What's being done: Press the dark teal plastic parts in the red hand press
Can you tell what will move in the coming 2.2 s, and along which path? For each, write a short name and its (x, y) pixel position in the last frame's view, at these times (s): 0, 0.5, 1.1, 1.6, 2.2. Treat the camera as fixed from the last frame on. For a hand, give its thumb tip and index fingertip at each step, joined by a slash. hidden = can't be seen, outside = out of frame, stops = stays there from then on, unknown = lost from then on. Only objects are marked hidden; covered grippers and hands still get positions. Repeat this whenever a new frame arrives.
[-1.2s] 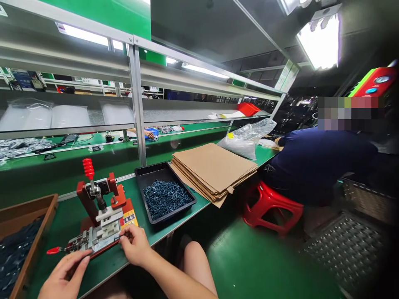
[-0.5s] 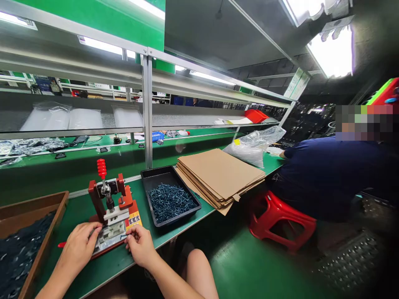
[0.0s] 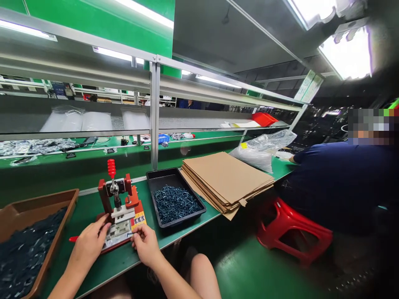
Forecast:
left hand: (109, 223)/(110, 218) (115, 225)/(117, 228) (119, 225)/(121, 223) (119, 235)/(120, 228) (113, 235)/(115, 223)
right hand: (131, 234)/(132, 233) (137, 229)/(139, 226) (135, 231)/(135, 231) (125, 226)/(121, 224) (127, 225)/(122, 223)

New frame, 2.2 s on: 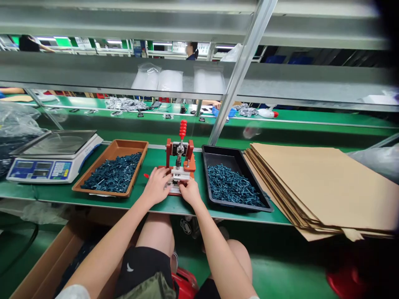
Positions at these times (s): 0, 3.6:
red ribbed press lever: (183, 130) (184, 141)
left hand: (168, 184)/(170, 176) (194, 138)/(192, 137)

